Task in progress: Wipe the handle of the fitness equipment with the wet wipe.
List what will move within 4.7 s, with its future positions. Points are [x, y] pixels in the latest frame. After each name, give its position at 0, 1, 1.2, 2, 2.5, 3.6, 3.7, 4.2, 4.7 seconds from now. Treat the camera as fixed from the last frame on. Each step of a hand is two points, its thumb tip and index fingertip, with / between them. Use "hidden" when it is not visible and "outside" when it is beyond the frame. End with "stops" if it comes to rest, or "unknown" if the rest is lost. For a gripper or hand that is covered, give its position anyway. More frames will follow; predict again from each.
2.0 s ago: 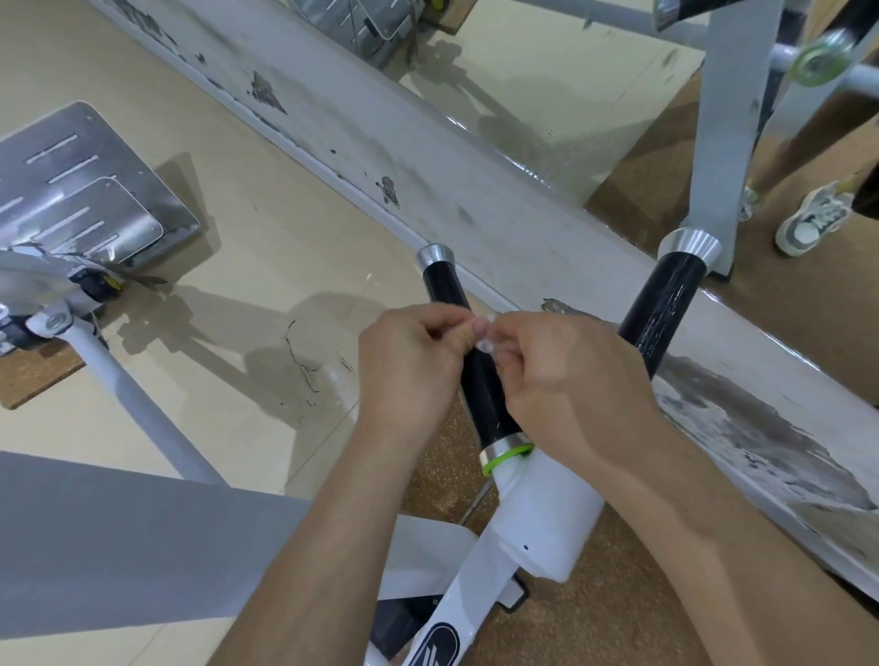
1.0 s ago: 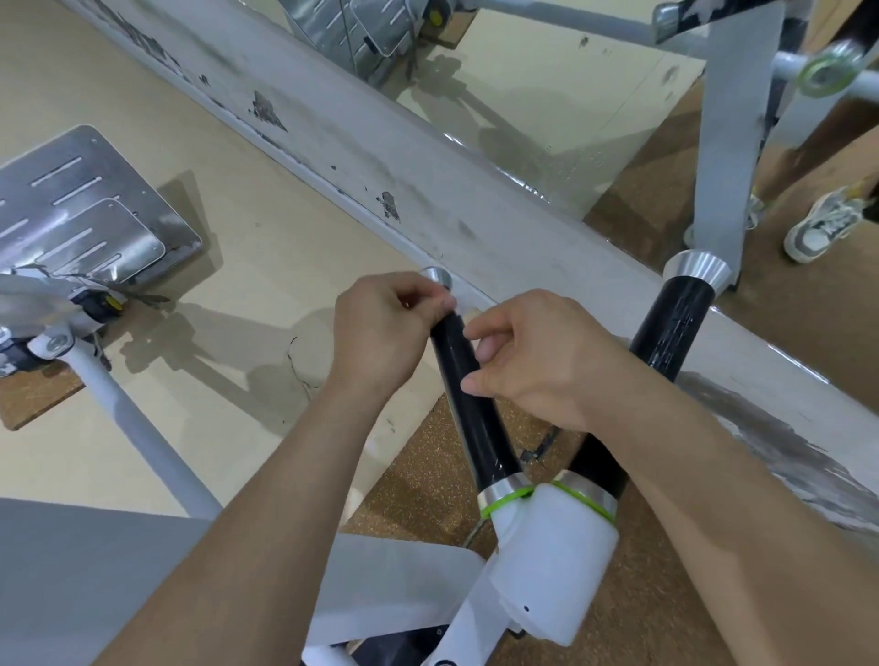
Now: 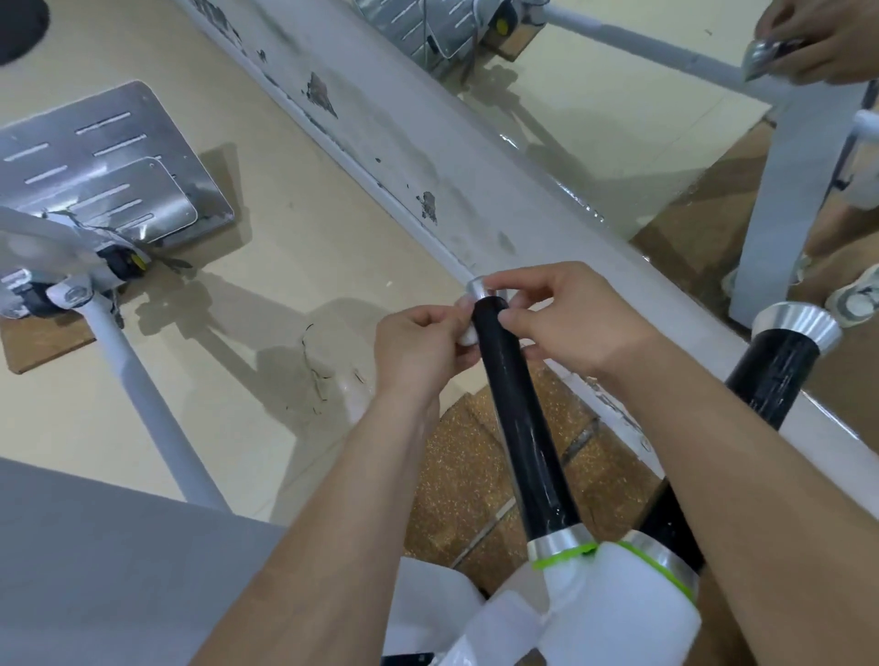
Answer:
white wet wipe: [467, 334] [471, 320] [483, 353] [495, 386] [498, 454] [586, 493] [581, 482] [575, 465] [542, 389]
left hand: [472, 303]/[471, 327] [472, 330]/[473, 323] [481, 359]/[488, 354] [480, 390]/[487, 394] [505, 466]/[506, 451] [599, 473]/[585, 475] [597, 464]/[570, 465] [561, 431]/[554, 448] [493, 432]/[544, 416]
right hand: [503, 312]/[472, 283] [501, 316]/[478, 283] [503, 314]/[479, 281] [508, 348]/[488, 303] [571, 387]/[540, 366] [663, 434]/[641, 436] [678, 417]/[620, 379] [574, 460]/[560, 447] [551, 411]/[530, 405]

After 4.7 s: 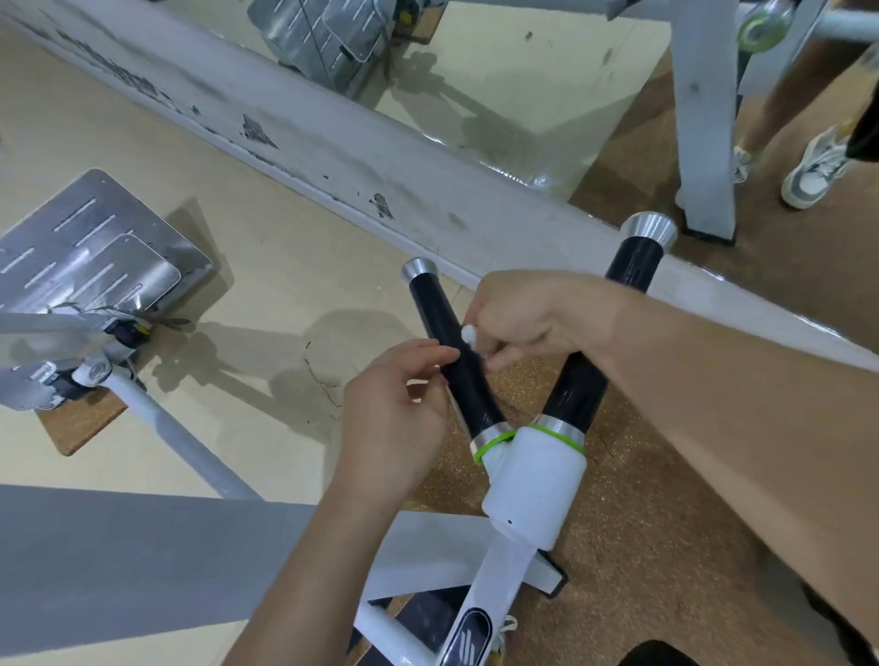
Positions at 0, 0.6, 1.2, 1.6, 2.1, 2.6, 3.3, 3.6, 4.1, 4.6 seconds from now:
white wet wipe: [470, 335] [470, 331] [453, 297] [435, 284] [412, 268] [413, 266] [410, 322] [449, 410] [511, 570] hidden
left hand: [433, 375]/[463, 353] [428, 365]/[453, 345] [442, 318]/[426, 288] [415, 263]/[414, 242] [403, 273]/[414, 288] [402, 270]/[404, 274] [409, 326]/[411, 319] [467, 415]/[481, 421] [498, 556]/[533, 553] unknown
right hand: [481, 350]/[464, 350] [476, 333]/[460, 329] [444, 288]/[441, 283] [410, 267]/[408, 263] [446, 268]/[436, 268] [447, 270]/[440, 269] [474, 304]/[441, 292] [502, 346]/[468, 323] [564, 568]/[513, 500] unknown

